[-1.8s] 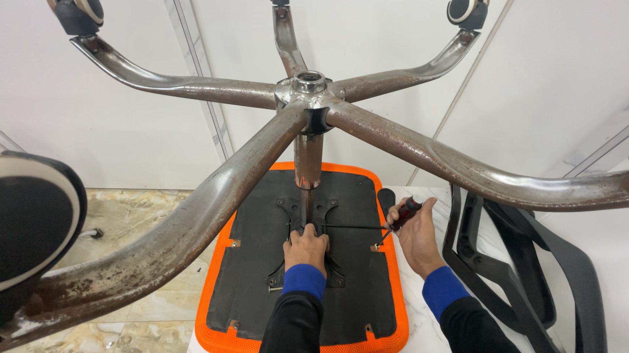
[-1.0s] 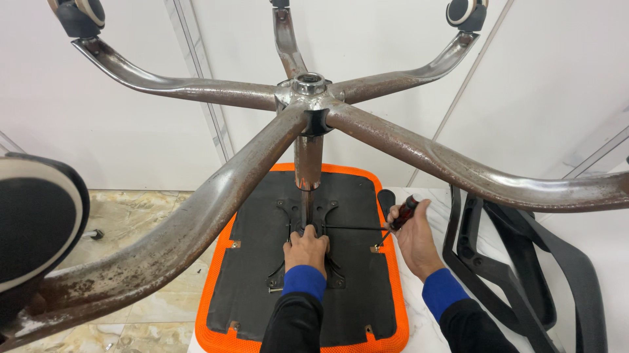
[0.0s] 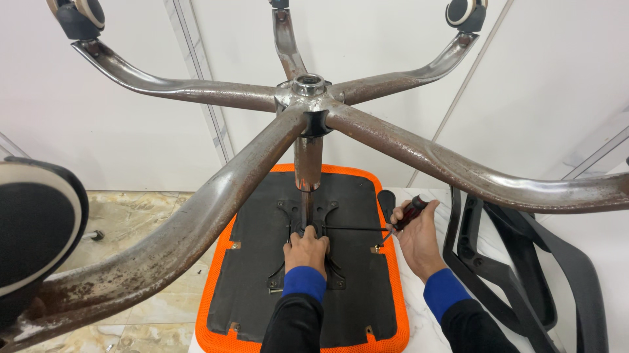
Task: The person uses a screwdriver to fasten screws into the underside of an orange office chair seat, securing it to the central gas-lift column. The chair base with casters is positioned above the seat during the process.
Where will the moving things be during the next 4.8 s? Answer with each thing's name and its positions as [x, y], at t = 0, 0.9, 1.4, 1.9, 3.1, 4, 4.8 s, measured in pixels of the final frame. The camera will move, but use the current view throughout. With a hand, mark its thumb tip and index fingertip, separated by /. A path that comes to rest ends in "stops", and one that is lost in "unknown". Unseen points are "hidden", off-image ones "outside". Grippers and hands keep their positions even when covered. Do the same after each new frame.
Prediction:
right hand: [437, 197]/[404, 210] [438, 200]/[409, 210] [434, 200]/[400, 211] [432, 198]/[401, 212] [394, 206]/[399, 197] [413, 204]/[410, 194] [440, 196]/[407, 204]

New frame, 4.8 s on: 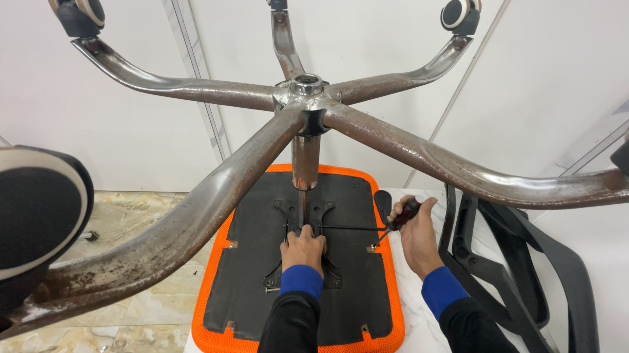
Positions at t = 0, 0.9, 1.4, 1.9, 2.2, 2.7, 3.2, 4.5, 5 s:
right hand: [435, 197]/[403, 205] [422, 198]/[398, 209] [433, 200]/[399, 210] [429, 199]/[399, 210] [434, 200]/[401, 209] [427, 199]/[399, 211] stops

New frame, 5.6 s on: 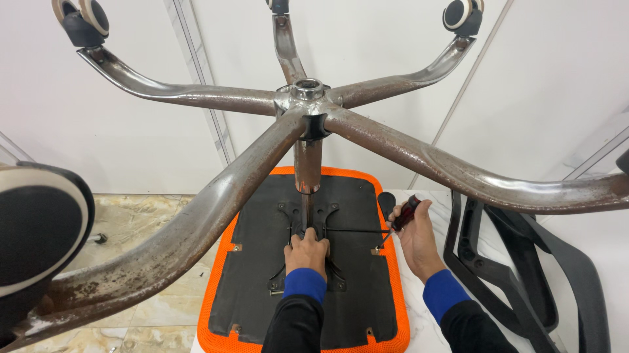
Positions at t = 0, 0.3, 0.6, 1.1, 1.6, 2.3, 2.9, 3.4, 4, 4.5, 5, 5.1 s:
left hand: [314, 263]/[322, 253] [314, 261]/[322, 251] [314, 261]/[322, 253] [313, 260]/[322, 253] [313, 261]/[323, 252] [315, 263]/[323, 253] [320, 264]/[320, 250] [321, 265]/[321, 253] [329, 262]/[323, 250] [329, 265]/[323, 253] [328, 251]/[320, 241] [328, 250]/[319, 240]
right hand: [432, 201]/[402, 211] [432, 200]/[403, 211] [434, 199]/[402, 211] [433, 200]/[403, 210] [437, 198]/[404, 210] [429, 196]/[397, 209] [426, 198]/[395, 209] [432, 197]/[398, 209] [418, 201]/[392, 213] [428, 206]/[393, 216] [426, 199]/[395, 209] [419, 200]/[394, 208]

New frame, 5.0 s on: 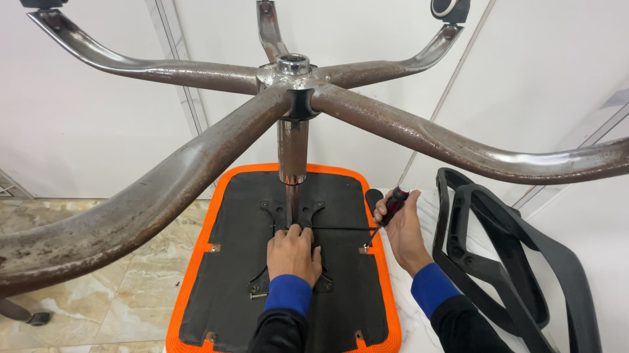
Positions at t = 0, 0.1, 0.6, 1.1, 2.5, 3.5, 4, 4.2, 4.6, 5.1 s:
left hand: [316, 248]/[308, 237] [317, 247]/[307, 237] [312, 272]/[275, 242] [321, 287]/[276, 257] [321, 286]/[276, 256] [324, 282]/[273, 258] stops

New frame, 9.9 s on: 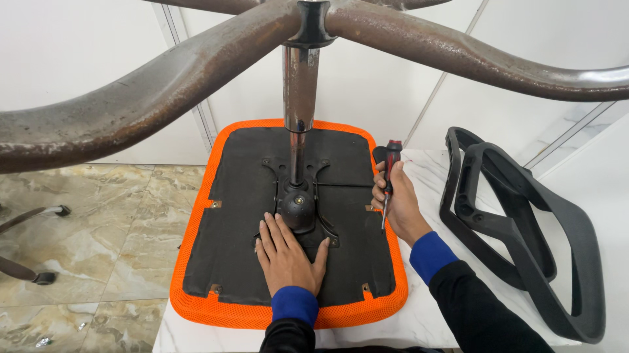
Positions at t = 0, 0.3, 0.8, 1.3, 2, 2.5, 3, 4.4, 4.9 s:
red and black handled screwdriver: [389, 180] [356, 209] [349, 222] stops
metal screw: hidden hidden hidden [373, 204] [400, 198] [433, 227] hidden [435, 233] [435, 233]
left hand: [326, 239]/[273, 214] [325, 239]/[273, 216] [325, 238]/[274, 216] [325, 238]/[274, 216] [325, 238]/[274, 217] [326, 239]/[274, 217] [326, 240]/[274, 218] [281, 260]/[269, 247] [273, 261]/[273, 256]
right hand: [399, 160]/[376, 170] [346, 208]/[351, 194] [368, 197]/[379, 185] [370, 216]/[373, 204] [396, 201]/[398, 203] [429, 235]/[436, 229] [413, 220]/[419, 217] [358, 234]/[364, 227] [358, 236]/[364, 230]

